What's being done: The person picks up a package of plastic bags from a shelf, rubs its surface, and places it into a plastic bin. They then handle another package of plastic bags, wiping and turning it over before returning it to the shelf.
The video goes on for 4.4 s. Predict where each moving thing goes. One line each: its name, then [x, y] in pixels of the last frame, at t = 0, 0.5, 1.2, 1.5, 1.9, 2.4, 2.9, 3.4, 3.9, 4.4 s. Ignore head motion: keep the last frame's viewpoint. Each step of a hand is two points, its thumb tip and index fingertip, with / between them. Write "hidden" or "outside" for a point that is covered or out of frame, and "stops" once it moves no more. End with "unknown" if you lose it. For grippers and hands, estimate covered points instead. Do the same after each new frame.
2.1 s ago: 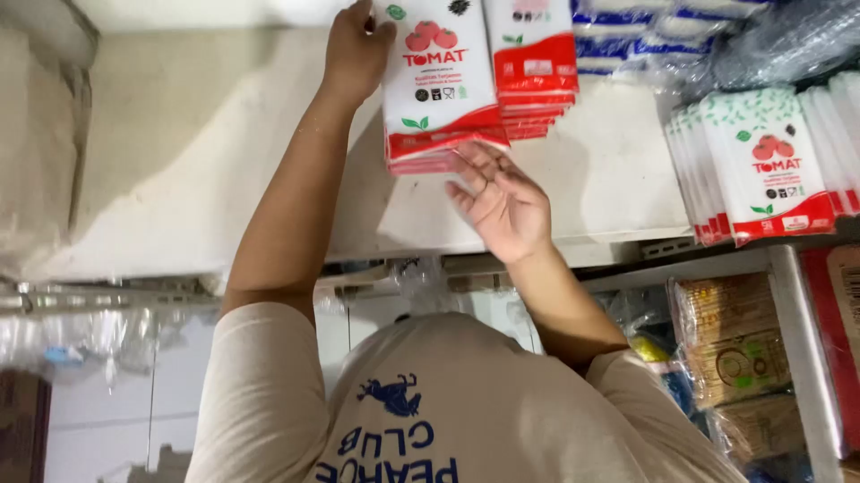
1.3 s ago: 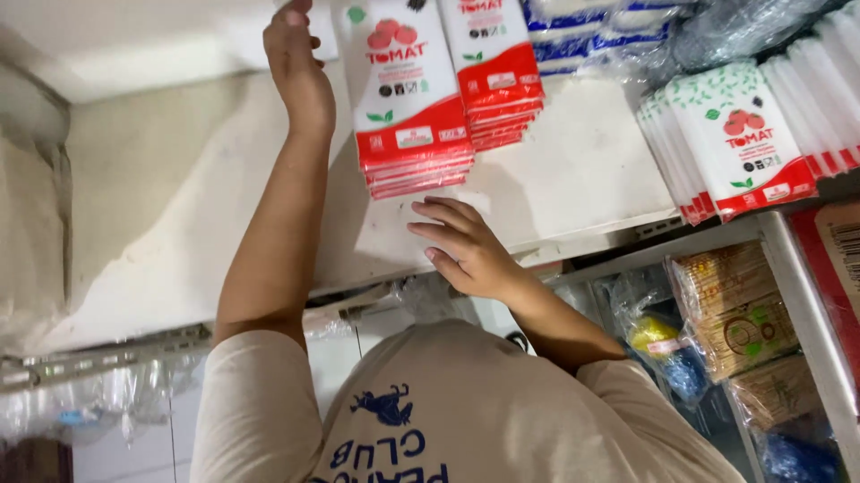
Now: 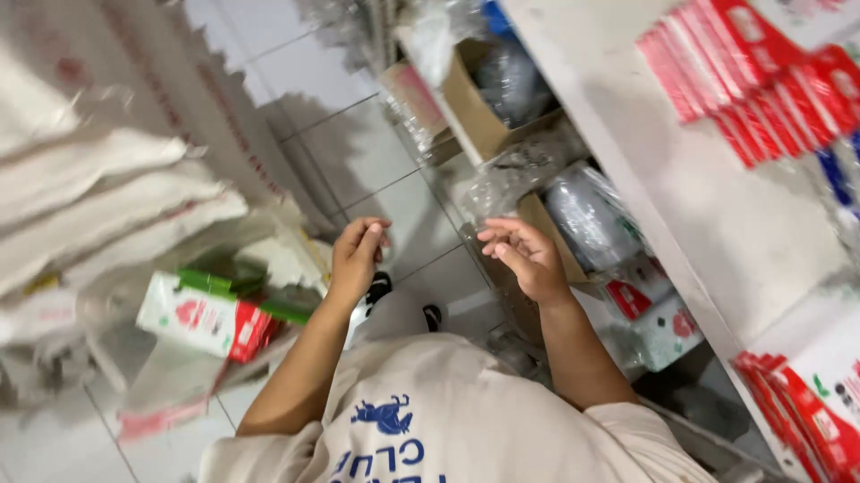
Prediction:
white and red TOMAT plastic bag pack: [208, 318] [208, 318] [219, 276] [221, 278] [224, 281] [200, 286] [120, 278] [138, 242] [246, 212] [255, 226]
left hand: [377, 225]/[389, 225] [270, 253]/[280, 253] [135, 277]/[141, 281] [145, 272]/[129, 260] [136, 280]/[126, 262] [74, 276]/[73, 267] outside outside/[26, 197] [118, 233]/[204, 179] [128, 232]/[194, 177]
right hand: [499, 247]/[489, 223] [318, 272]/[301, 262] [222, 278]/[223, 281] [207, 285]/[219, 284] [201, 288]/[213, 291] [203, 297]/[212, 295] [127, 287]/[125, 278] [201, 247]/[196, 223] [215, 245]/[209, 174] [174, 233]/[147, 164]

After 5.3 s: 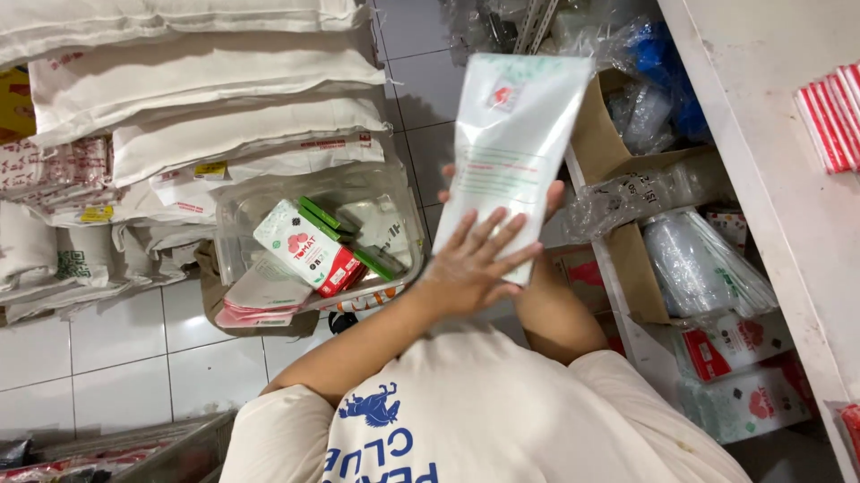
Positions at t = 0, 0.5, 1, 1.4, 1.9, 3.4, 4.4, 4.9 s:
white and red TOMAT plastic bag pack: [508, 164] [476, 183] [488, 203] [434, 174] [407, 175] [652, 243] outside outside
left hand: [522, 292]/[539, 244] [509, 255]/[513, 192] [477, 196]/[473, 126] [410, 191]/[454, 157] [357, 155]/[407, 150] [699, 212]/[728, 209] outside unknown
right hand: [566, 185]/[478, 143] [542, 212]/[487, 154] [547, 227]/[479, 172] [433, 202]/[445, 148] [434, 242]/[441, 203] [699, 369]/[678, 348] outside outside

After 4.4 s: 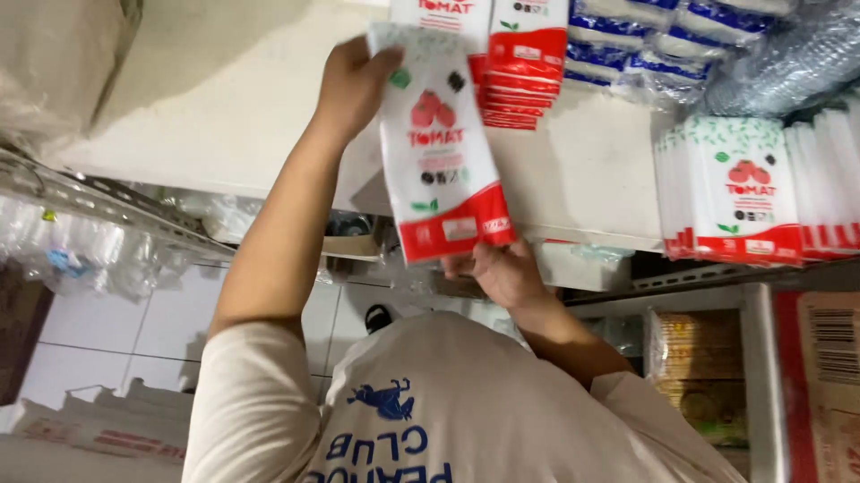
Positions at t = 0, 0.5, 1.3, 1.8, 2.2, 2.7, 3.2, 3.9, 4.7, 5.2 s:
white and red TOMAT plastic bag pack: [437, 141] [443, 83] outside [436, 1] [458, 34] [458, 34] hidden hidden hidden hidden
right hand: [487, 246]/[470, 213] [425, 160]/[418, 143] [374, 88]/[403, 26] [381, 104]/[390, 50] [441, 190]/[436, 166] [421, 288]/[394, 258] outside outside outside outside

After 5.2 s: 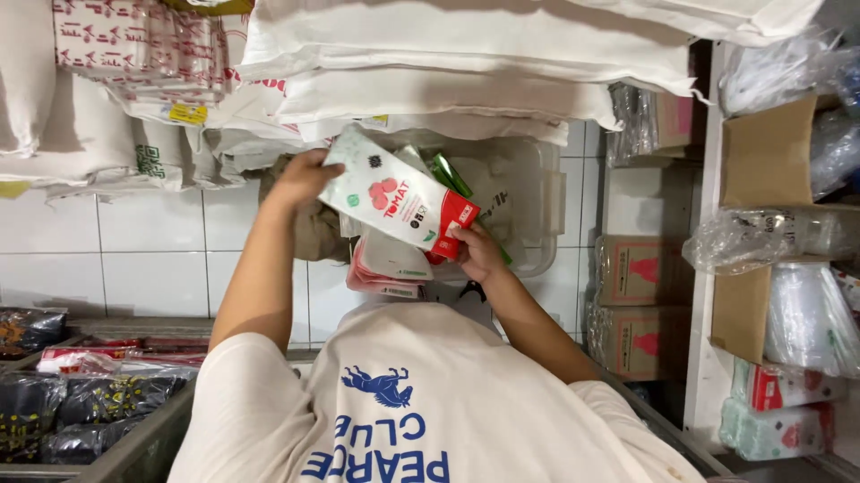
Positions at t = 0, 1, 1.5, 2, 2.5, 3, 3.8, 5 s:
white and red TOMAT plastic bag pack: [398, 196] [533, 275] [530, 265] [544, 263] [755, 289] outside outside outside
left hand: [340, 167]/[341, 162] [456, 240]/[565, 206] [454, 227]/[536, 198] [473, 225]/[544, 209] [723, 360]/[719, 268] outside outside outside
right hand: [456, 230]/[449, 217] [530, 304]/[554, 252] [512, 305]/[547, 235] [514, 325]/[535, 259] [740, 365]/[718, 249] outside outside outside

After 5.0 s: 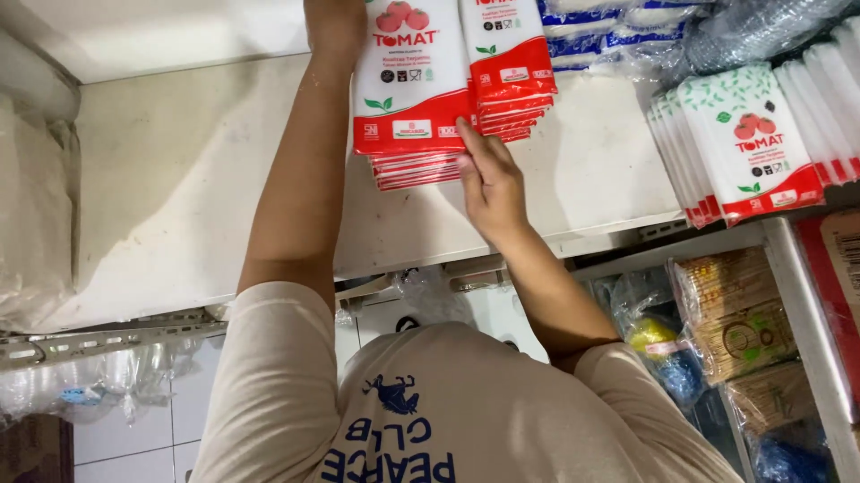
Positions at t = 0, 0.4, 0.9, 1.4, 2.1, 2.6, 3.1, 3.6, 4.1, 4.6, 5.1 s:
white and red TOMAT plastic bag pack: [410, 54] [422, 42] [448, 118] hidden hidden hidden hidden hidden hidden hidden hidden
left hand: outside/[353, 7] outside/[368, 7] [364, 255]/[349, 230] [453, 438]/[439, 421] outside outside outside outside outside outside outside
right hand: [462, 159]/[462, 120] [482, 132]/[485, 100] [548, 223]/[533, 209] [538, 349]/[522, 340] outside outside outside outside outside outside outside

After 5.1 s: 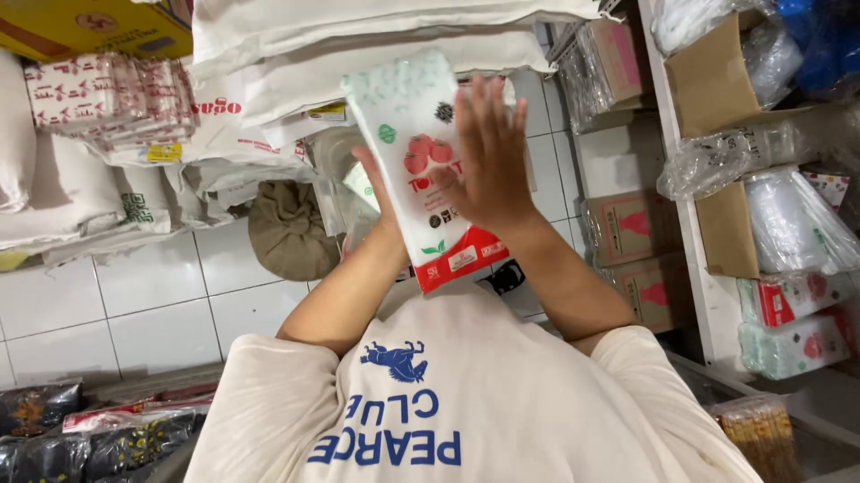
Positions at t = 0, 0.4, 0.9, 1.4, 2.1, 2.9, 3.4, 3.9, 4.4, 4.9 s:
white and red TOMAT plastic bag pack: [427, 170] [460, 186] [717, 182] outside outside outside outside outside outside hidden
left hand: [346, 147]/[417, 111] [414, 152]/[478, 148] [701, 315]/[738, 234] outside outside unknown
right hand: [423, 178]/[453, 106] [448, 166]/[504, 91] [745, 245]/[725, 155] outside outside outside outside outside outside [739, 224]/[733, 211]

